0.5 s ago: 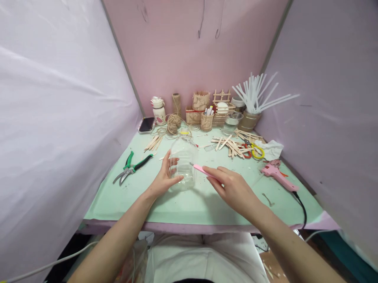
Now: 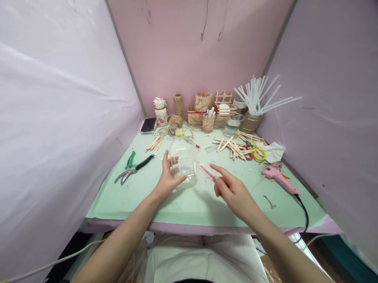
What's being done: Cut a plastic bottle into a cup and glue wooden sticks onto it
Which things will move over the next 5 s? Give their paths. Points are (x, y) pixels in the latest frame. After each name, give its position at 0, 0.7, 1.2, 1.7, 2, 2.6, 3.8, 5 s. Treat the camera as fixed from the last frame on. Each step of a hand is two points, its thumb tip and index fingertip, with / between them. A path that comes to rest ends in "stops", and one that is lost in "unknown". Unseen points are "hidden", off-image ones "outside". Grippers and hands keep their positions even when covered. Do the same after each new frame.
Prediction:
clear plastic bottle with yellow cap: (183, 160) (180, 160) (182, 161) (178, 159) (177, 158) (178, 159) (184, 170) (183, 171)
pink craft knife: (207, 172) (200, 177) (199, 174) (199, 172) (198, 172) (198, 172) (198, 172) (190, 173)
left hand: (186, 175)/(167, 151) (190, 175)/(174, 157) (189, 176)/(174, 157) (187, 173)/(172, 157) (187, 174)/(172, 156) (187, 174)/(169, 156) (170, 179)/(162, 161) (184, 187)/(177, 159)
right hand: (213, 177)/(207, 167) (203, 177)/(198, 168) (202, 176)/(197, 166) (200, 180)/(196, 175) (202, 179)/(201, 185) (201, 178)/(197, 181) (207, 182)/(207, 185) (199, 189)/(191, 172)

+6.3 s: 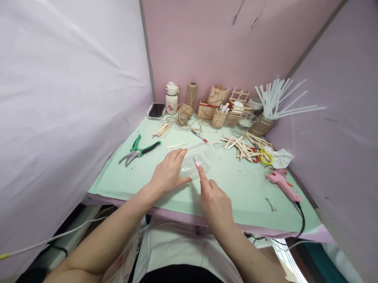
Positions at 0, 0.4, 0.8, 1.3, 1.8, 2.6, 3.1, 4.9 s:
pink craft knife: (197, 165) (197, 164) (198, 165) (198, 165) (198, 170) (200, 169) (201, 166) (198, 140)
left hand: (190, 176)/(188, 150) (190, 176)/(187, 150) (191, 175)/(187, 150) (191, 176)/(188, 150) (191, 177)/(190, 151) (192, 177)/(192, 151) (192, 177)/(191, 151) (193, 154)/(190, 152)
right hand: (210, 188)/(199, 166) (209, 189)/(199, 165) (206, 184)/(200, 165) (209, 188)/(200, 165) (209, 191)/(200, 171) (209, 185)/(202, 167) (212, 178)/(202, 164) (189, 119)/(199, 118)

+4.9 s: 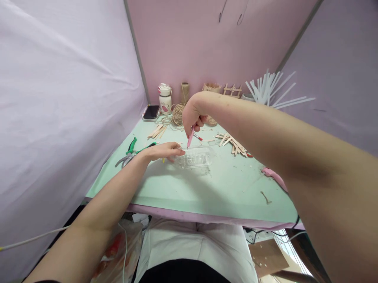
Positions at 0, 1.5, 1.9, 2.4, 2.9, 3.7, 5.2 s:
pink craft knife: (190, 139) (189, 151) (194, 158) (199, 171) (198, 171) (199, 173) (205, 172)
left hand: (185, 153)/(183, 151) (190, 166)/(184, 144) (189, 169)/(185, 140) (193, 168)/(195, 147) (193, 169)/(195, 148) (192, 168)/(195, 147) (186, 154)/(187, 146)
right hand: (180, 119)/(190, 117) (194, 150)/(195, 149) (209, 168)/(197, 158) (207, 187)/(200, 170) (206, 186)/(200, 170) (209, 190)/(200, 171) (212, 184)/(206, 170)

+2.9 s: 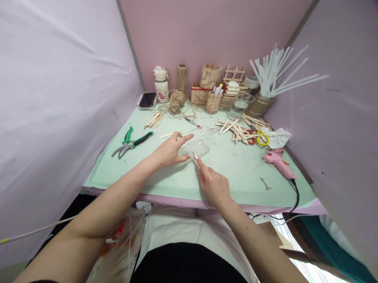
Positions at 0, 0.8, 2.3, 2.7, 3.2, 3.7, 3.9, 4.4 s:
pink craft knife: (196, 159) (197, 161) (203, 159) (201, 159) (200, 154) (198, 153) stops
left hand: (190, 157)/(193, 135) (189, 157)/(193, 134) (182, 141)/(184, 134) (182, 138)/(180, 130) (188, 156)/(181, 131) stops
right hand: (205, 174)/(198, 158) (207, 177)/(199, 160) (210, 172)/(204, 157) (208, 171)/(201, 157) (207, 167)/(200, 153) (205, 165)/(199, 150) (206, 165)/(199, 151) (206, 162)/(199, 149)

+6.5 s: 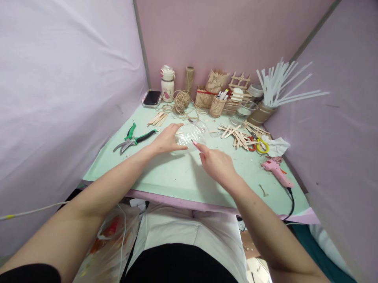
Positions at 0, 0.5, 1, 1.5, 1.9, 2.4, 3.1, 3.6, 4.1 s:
pink craft knife: (196, 145) (192, 137) (193, 142) (193, 144) (192, 150) (192, 150) (198, 147) (195, 141) (196, 141)
left hand: (187, 148)/(184, 124) (185, 145)/(181, 124) (186, 146)/(183, 124) (186, 146)/(183, 125) (186, 146)/(182, 124) (186, 146)/(182, 124) (183, 138)/(181, 124) (184, 136)/(182, 127) (188, 139)/(183, 129)
right hand: (204, 153)/(198, 143) (197, 137)/(195, 135) (201, 151)/(195, 141) (201, 160)/(195, 144) (198, 163)/(194, 149) (200, 164)/(194, 149) (205, 160)/(200, 146) (202, 154)/(197, 140) (203, 153)/(199, 140)

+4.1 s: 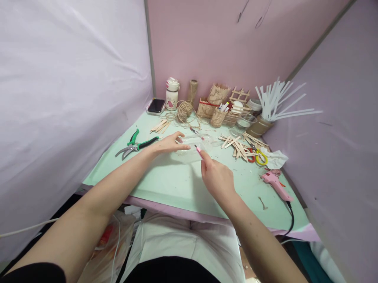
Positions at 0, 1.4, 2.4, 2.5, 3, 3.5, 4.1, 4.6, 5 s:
pink craft knife: (198, 150) (199, 161) (198, 163) (199, 163) (200, 160) (200, 151) (196, 136) (196, 141) (198, 140)
left hand: (190, 148)/(186, 137) (195, 158)/(189, 137) (195, 159)/(190, 138) (195, 159)/(190, 138) (195, 152)/(188, 136) (192, 138)/(186, 141) (192, 143)/(189, 128) stops
right hand: (205, 163)/(201, 149) (206, 175)/(201, 160) (206, 176)/(200, 161) (207, 177)/(200, 161) (205, 173)/(201, 159) (207, 164)/(202, 151) (201, 140)/(196, 134) (203, 144)/(198, 142) (206, 145)/(200, 145)

